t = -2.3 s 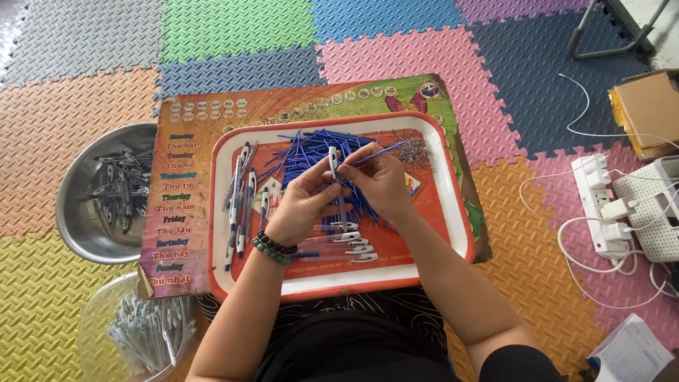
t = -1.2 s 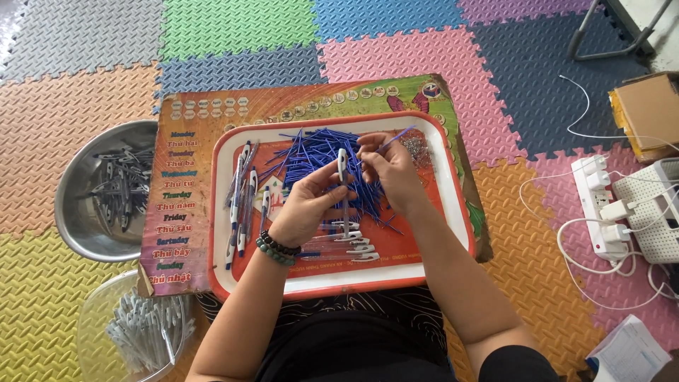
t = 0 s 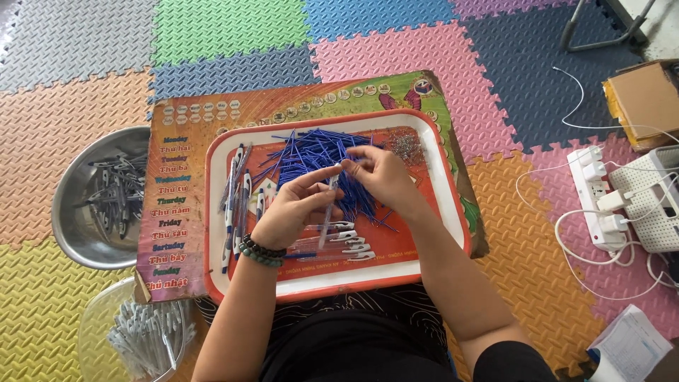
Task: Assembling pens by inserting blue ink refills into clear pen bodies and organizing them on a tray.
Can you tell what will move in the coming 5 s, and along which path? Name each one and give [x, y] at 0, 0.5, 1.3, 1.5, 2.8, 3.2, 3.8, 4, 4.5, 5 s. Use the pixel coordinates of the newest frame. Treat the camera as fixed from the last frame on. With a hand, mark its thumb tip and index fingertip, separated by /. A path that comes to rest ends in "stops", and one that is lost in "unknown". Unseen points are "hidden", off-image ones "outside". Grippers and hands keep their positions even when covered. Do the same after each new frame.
clear pen body with white clip: [329, 210] [306, 189] [309, 203] [319, 197] [322, 229] stops
clear pen body with white clip: [260, 210] [260, 210] [260, 210] [260, 210] [262, 200] [303, 189] [323, 191] stops
blue ink refill: [363, 158] [366, 153] [370, 145] [422, 121] [444, 115] [406, 124] [352, 159] [352, 160] [352, 162] [347, 182]
left hand: [330, 196]/[334, 166] [309, 176]/[320, 173] [314, 185]/[320, 165] [325, 198]/[325, 181] [267, 206]/[258, 200] [293, 167]/[292, 155] [310, 173]/[313, 158] stops
right hand: [343, 162]/[347, 155] [338, 168]/[334, 170] [380, 135]/[373, 139] [423, 112]/[418, 115] [449, 109]/[440, 113] [384, 131]/[388, 130] [328, 175]/[336, 167] [327, 177]/[336, 168] [326, 181]/[335, 171] [328, 186]/[325, 180]

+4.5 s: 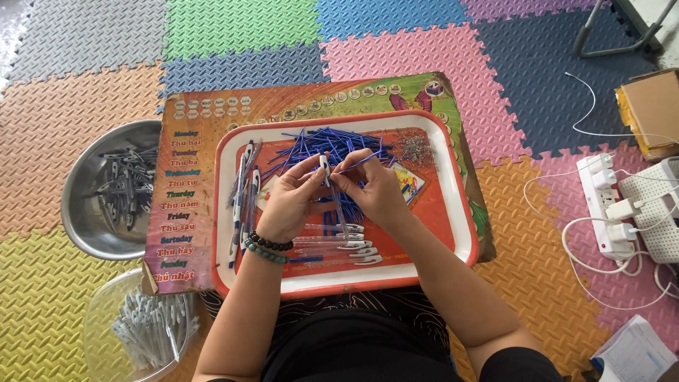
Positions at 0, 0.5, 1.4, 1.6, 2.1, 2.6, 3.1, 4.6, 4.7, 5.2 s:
clear pen body with white clip: [331, 188] [332, 191] [339, 214] [338, 220] [331, 215] [322, 222] [308, 200] [321, 219] stops
clear pen body with white clip: [253, 201] [253, 201] [253, 201] [253, 201] [253, 201] [253, 201] [253, 201] [263, 183] [262, 179] [330, 196]
blue ink refill: [362, 161] [356, 180] [382, 143] [397, 135] [377, 160] [370, 159] [364, 159] [464, 114] [456, 116] [376, 149]
left hand: [318, 170]/[322, 156] [322, 170]/[323, 157] [342, 188]/[342, 173] [342, 195]/[347, 179] [331, 186]/[337, 168] [330, 188]/[339, 180] [320, 181]/[327, 180] [267, 189]/[261, 182] [267, 183]/[260, 177] [325, 178]/[327, 163]
right hand: [335, 179]/[344, 169] [336, 184]/[334, 178] [359, 152]/[360, 157] [383, 132]/[374, 137] [351, 157]/[353, 149] [371, 146]/[359, 160] [362, 159]/[356, 167] [462, 114]/[447, 119] [457, 114]/[442, 119] [351, 162]/[358, 157]

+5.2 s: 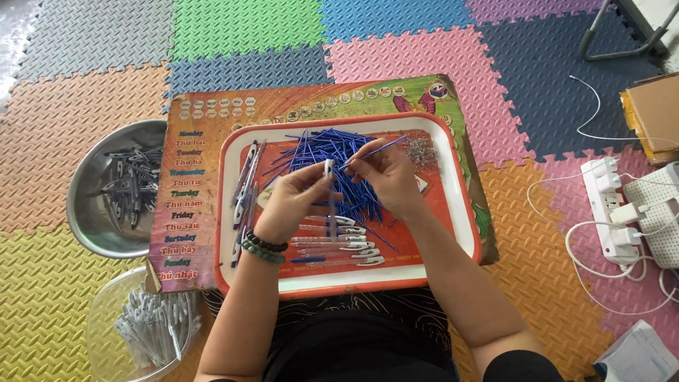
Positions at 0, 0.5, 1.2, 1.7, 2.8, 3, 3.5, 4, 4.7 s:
clear pen body with white clip: [331, 196] [336, 192] [336, 190] [343, 204] [336, 215] [335, 215] [322, 204] [303, 202] [327, 200]
blue ink refill: [378, 150] [369, 165] [369, 170] [379, 153] [399, 155] [397, 156] [375, 170] [402, 160] [406, 157]
left hand: [326, 179]/[328, 163] [334, 191]/[328, 156] [335, 190]/[325, 155] [347, 203]/[342, 170] [339, 208]/[342, 170] [336, 197]/[342, 172] [330, 183]/[333, 178] [316, 180]/[325, 175] [328, 188]/[339, 168]
right hand: [353, 162]/[359, 158] [339, 178]/[350, 170] [337, 179]/[347, 176] [357, 164]/[354, 166] [364, 153]/[364, 158] [362, 152]/[359, 166] [344, 172]/[343, 187] [365, 154]/[363, 162] [369, 150]/[365, 154]

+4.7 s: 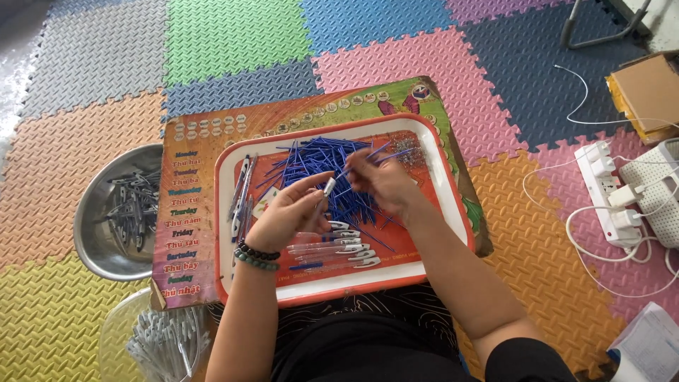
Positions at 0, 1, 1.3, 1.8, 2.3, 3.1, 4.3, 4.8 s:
clear pen body with white clip: [317, 206] [315, 231] [315, 231] [315, 231] [315, 231] hidden hidden hidden
clear pen body with white clip: hidden hidden [254, 184] [255, 180] [264, 163] [315, 196] [334, 201] [339, 210]
blue ink refill: [390, 158] [403, 153] [386, 164] [386, 128] [384, 152] [367, 161] [361, 177] [376, 163]
left hand: [318, 194]/[328, 175] [238, 189]/[238, 177] [255, 196]/[246, 189] [249, 194]/[247, 186] [263, 174]/[261, 168] [293, 169]/[303, 158] [330, 201]/[318, 161] [336, 210]/[334, 176]
right hand: [354, 154]/[351, 159] [372, 147]/[379, 159] [361, 175]/[368, 157] [364, 149]/[373, 149] [349, 160]/[353, 156] [339, 178]/[341, 173] [329, 191]/[333, 185] [349, 164]/[345, 165]

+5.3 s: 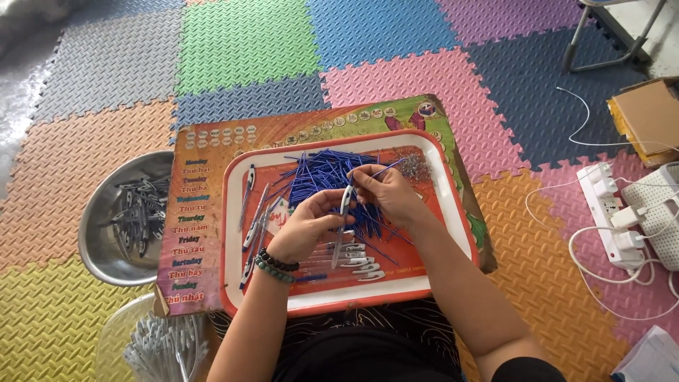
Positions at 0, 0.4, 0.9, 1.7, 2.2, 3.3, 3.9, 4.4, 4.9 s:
clear pen body with white clip: [342, 225] [333, 227] [339, 232] [322, 221] [309, 209] [319, 235] [319, 235] hidden hidden
clear pen body with white clip: hidden hidden [244, 202] [244, 202] [244, 202] [245, 195] [266, 177] [334, 196] [336, 201]
blue ink refill: [383, 170] [403, 161] [375, 173] [384, 171] [370, 185] [411, 145] [405, 150] [373, 171] [366, 180]
left hand: [341, 222]/[346, 192] [337, 220]/[341, 180] [338, 221]/[345, 192] [327, 208]/[334, 181] [312, 201]/[321, 174] [249, 214]/[247, 208] [257, 187]/[258, 183] [318, 177]/[322, 161] [320, 181]/[324, 161]
right hand: [355, 170]/[353, 174] [377, 152]/[371, 157] [350, 172]/[345, 182] [357, 169]/[362, 173] [344, 187]/[342, 195] [394, 157]/[394, 152] [379, 156]/[383, 154] [343, 183]/[352, 176] [336, 191]/[343, 188]

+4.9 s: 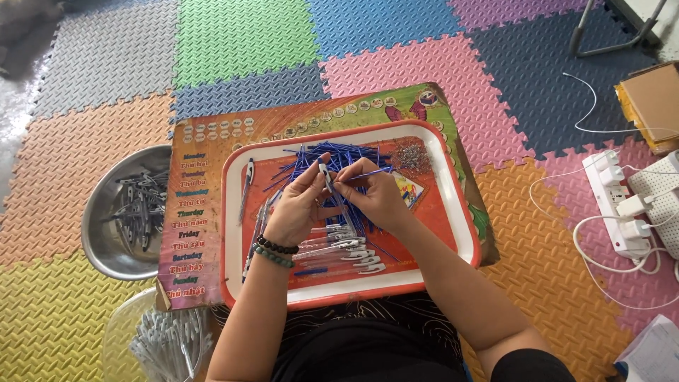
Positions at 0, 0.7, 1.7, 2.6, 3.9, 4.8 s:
clear pen body with white clip: [335, 196] [333, 198] [339, 227] [304, 194] [319, 225] [314, 227]
blue ink refill: [365, 175] [360, 180] [393, 157] [371, 177] [451, 139] [447, 130]
left hand: [318, 176]/[323, 156] [322, 175]/[322, 155] [342, 198]/[344, 176] [318, 183]/[329, 181] [337, 231]/[336, 222] [250, 187]/[249, 180]
right hand: [334, 187]/[341, 184] [334, 189]/[337, 185] [360, 157]/[355, 162] [343, 182]/[341, 189] [426, 136]/[425, 137] [437, 133]/[436, 138]

